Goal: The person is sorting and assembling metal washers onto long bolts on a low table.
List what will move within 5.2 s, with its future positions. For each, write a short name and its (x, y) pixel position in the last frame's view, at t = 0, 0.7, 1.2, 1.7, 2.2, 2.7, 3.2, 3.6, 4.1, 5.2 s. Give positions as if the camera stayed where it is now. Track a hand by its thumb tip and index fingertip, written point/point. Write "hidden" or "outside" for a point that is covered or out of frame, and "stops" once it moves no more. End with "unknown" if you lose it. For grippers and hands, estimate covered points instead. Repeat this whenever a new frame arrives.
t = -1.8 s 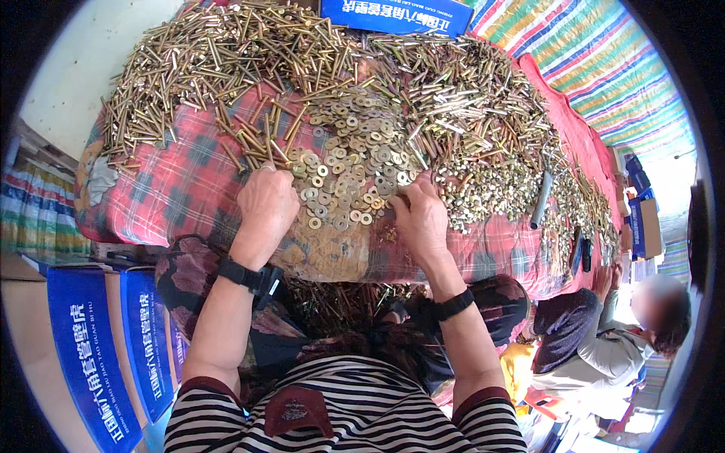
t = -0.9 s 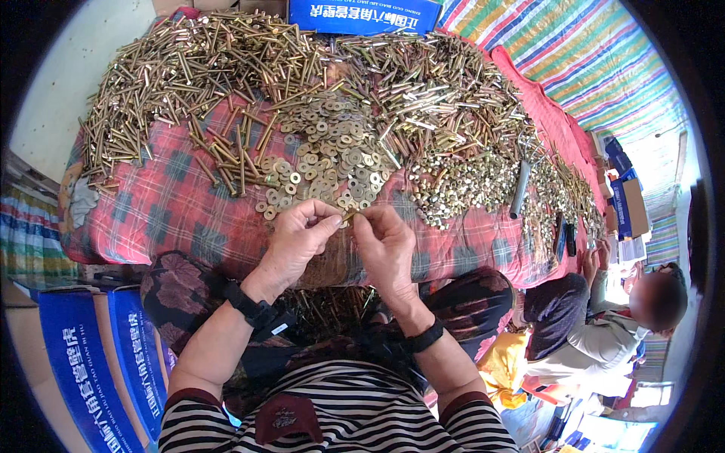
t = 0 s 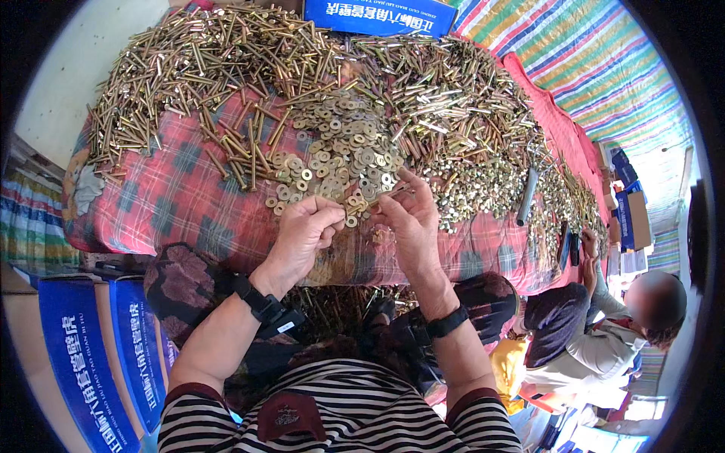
long brass bolt: (356, 210) (355, 217) (353, 215) (354, 221) (355, 222) (358, 233) (356, 231) (353, 281) hidden hidden
metal sleeve tube: (387, 196) (359, 216) (354, 215) (354, 221) (353, 222) (354, 243) (354, 265) (354, 283) hidden hidden
small cone nut: hidden hidden (379, 198) (366, 212) (363, 218) (363, 231) (358, 232) (365, 292) hidden hidden
long brass bolt: hidden hidden hidden hidden hidden hidden hidden hidden (267, 164) (364, 215)
left hand: (341, 210)/(339, 212) (355, 216)/(355, 217) (345, 215)/(344, 220) (345, 217)/(343, 224) (346, 218)/(342, 224) (351, 229)/(346, 235) (352, 231)/(347, 239) (352, 241)/(347, 239) (276, 171)/(266, 165) (353, 220)/(357, 228)
right hand: (385, 197)/(398, 172) (378, 206)/(381, 201) (386, 208)/(384, 203) (371, 219)/(368, 207) (369, 222)/(369, 213) (366, 229)/(366, 234) (362, 229)/(366, 236) (366, 234)/(373, 253) (377, 207)/(385, 206) (379, 211)/(381, 206)

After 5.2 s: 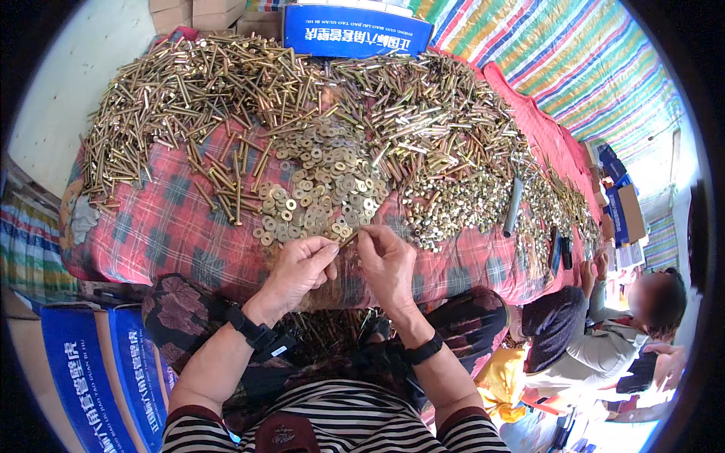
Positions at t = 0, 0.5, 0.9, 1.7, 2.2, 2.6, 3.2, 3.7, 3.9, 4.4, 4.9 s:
flat metal washer: (359, 231) (332, 237) (331, 234) (330, 239) (336, 244) (338, 241) hidden hidden hidden hidden hidden
metal sleeve tube: hidden hidden (402, 201) (374, 228) (373, 236) (370, 237) (351, 239) (343, 244) (338, 244) (346, 246) hidden
small cone nut: hidden hidden hidden hidden hidden hidden hidden (359, 229) (360, 222) (356, 243) (356, 251)
metal sleeve tube: hidden hidden (396, 206) (383, 220) (373, 232) stops
left hand: (336, 246)/(341, 253) (328, 235)/(330, 244) (325, 235)/(328, 243) (327, 235)/(327, 241) (332, 247)/(332, 249) (331, 244)/(331, 249) (340, 242)/(345, 243) (331, 242)/(332, 243) (330, 242)/(328, 242) (336, 244)/(339, 245) (343, 255)/(343, 256)
right hand: (361, 236)/(363, 230) (413, 173)/(423, 160) (408, 209)/(410, 201) (395, 221)/(384, 229) (392, 225)/(380, 234) (393, 228)/(378, 236) (398, 222)/(402, 226) (367, 237)/(363, 229) (364, 241)/(359, 231) (357, 247)/(357, 239) (358, 247)/(358, 258)

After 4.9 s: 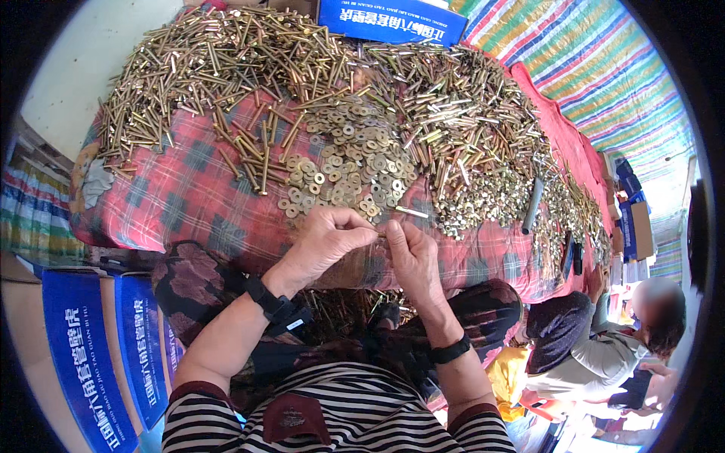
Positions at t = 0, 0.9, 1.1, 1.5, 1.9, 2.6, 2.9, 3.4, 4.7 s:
metal sleeve tube: (412, 212) (412, 212) (412, 212) (412, 212) (412, 212) (412, 212) (412, 212) (388, 235) (380, 214)
left hand: (371, 234)/(370, 235) (371, 233)/(372, 237) (369, 233)/(370, 237) (279, 172)/(273, 169) (281, 171)/(271, 165) (359, 214)/(358, 227) (359, 217)/(359, 235) (360, 213)/(363, 226) (361, 213)/(364, 208)
right hand: (386, 228)/(384, 239) (382, 227)/(382, 237) (380, 232)/(383, 241) (389, 197)/(393, 193) (384, 200)/(390, 194) (383, 209)/(385, 210) (383, 216)/(388, 215) (381, 218)/(382, 215) (380, 217)/(382, 203)

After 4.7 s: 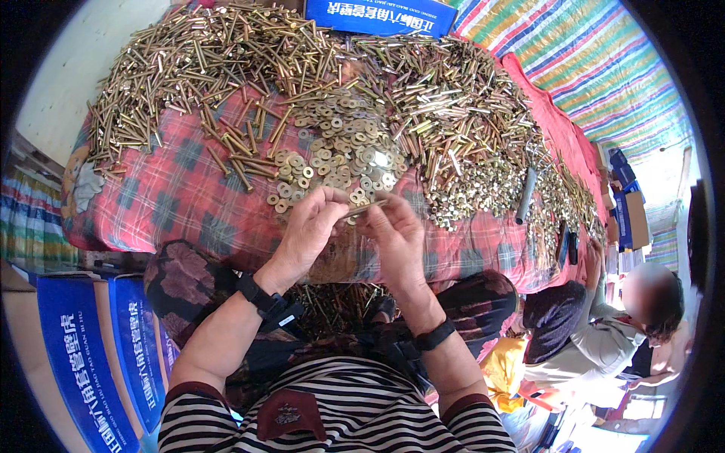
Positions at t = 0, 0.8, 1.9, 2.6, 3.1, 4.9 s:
long brass bolt: (352, 212) (356, 209) (368, 225) (369, 228) (369, 231) hidden
left hand: (350, 206)/(353, 201) (348, 209)/(348, 213) (358, 223)/(356, 226) (363, 226)/(361, 232) (367, 231)/(362, 238) (422, 375)/(416, 370)
right hand: (369, 209)/(371, 195) (424, 200)/(427, 193) (374, 214)/(375, 231) (377, 221)/(377, 229) (379, 223)/(381, 235) (136, 388)/(167, 349)

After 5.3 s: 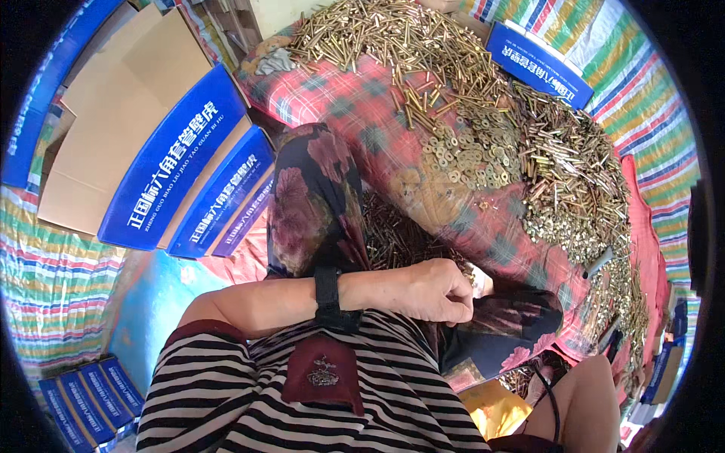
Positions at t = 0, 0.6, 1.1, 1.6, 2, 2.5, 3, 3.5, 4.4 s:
long brass bolt: hidden hidden hidden hidden (427, 136) (468, 171) (472, 191) (475, 195) (472, 207)
flat metal washer: hidden hidden hidden hidden hidden (486, 181) (474, 190) (471, 190) hidden
metal sleeve tube: hidden hidden hidden hidden hidden hidden hidden (532, 197) (472, 208)
left hand: (466, 318)/(461, 318) (469, 330)/(460, 331) (474, 225)/(469, 233) (438, 125)/(423, 125) (424, 133)/(425, 137) (461, 173)/(458, 185) (471, 189)/(465, 198) (472, 181)/(471, 195) (475, 196)/(472, 207)
right hand: (419, 267)/(426, 260) (421, 372)/(427, 351) outside/(489, 432) (531, 207)/(527, 205) (474, 196)/(483, 189) (489, 185)/(487, 189) (475, 200)/(479, 191) (527, 204)/(534, 206) (473, 217)/(474, 210)

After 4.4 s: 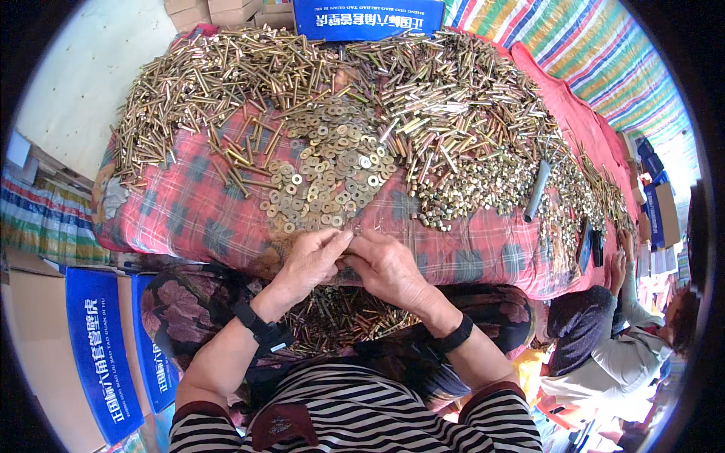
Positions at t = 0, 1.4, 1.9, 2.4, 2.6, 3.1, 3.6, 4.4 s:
long brass bolt: (350, 242) (349, 240) (344, 240) (341, 255) (325, 331) hidden hidden hidden
metal sleeve tube: (352, 241) (347, 240) (337, 281) (329, 319) (326, 333) hidden hidden hidden
long brass bolt: hidden hidden hidden hidden hidden (262, 176) (341, 208) (342, 215)
flat metal washer: hidden hidden hidden hidden hidden hidden (355, 201) (336, 221)
left hand: (344, 234)/(350, 242) (338, 236)/(335, 242) (336, 235)/(332, 241) (334, 256)/(330, 265) (318, 232)/(314, 232) (275, 186)/(265, 190) (327, 216)/(337, 208) (331, 217)/(334, 224)
right hand: (356, 256)/(353, 247) (351, 233)/(353, 244) (341, 237)/(353, 240) (343, 235)/(356, 270) (351, 215)/(365, 222) (348, 212)/(358, 209) (360, 203)/(361, 201) (411, 175)/(422, 172)

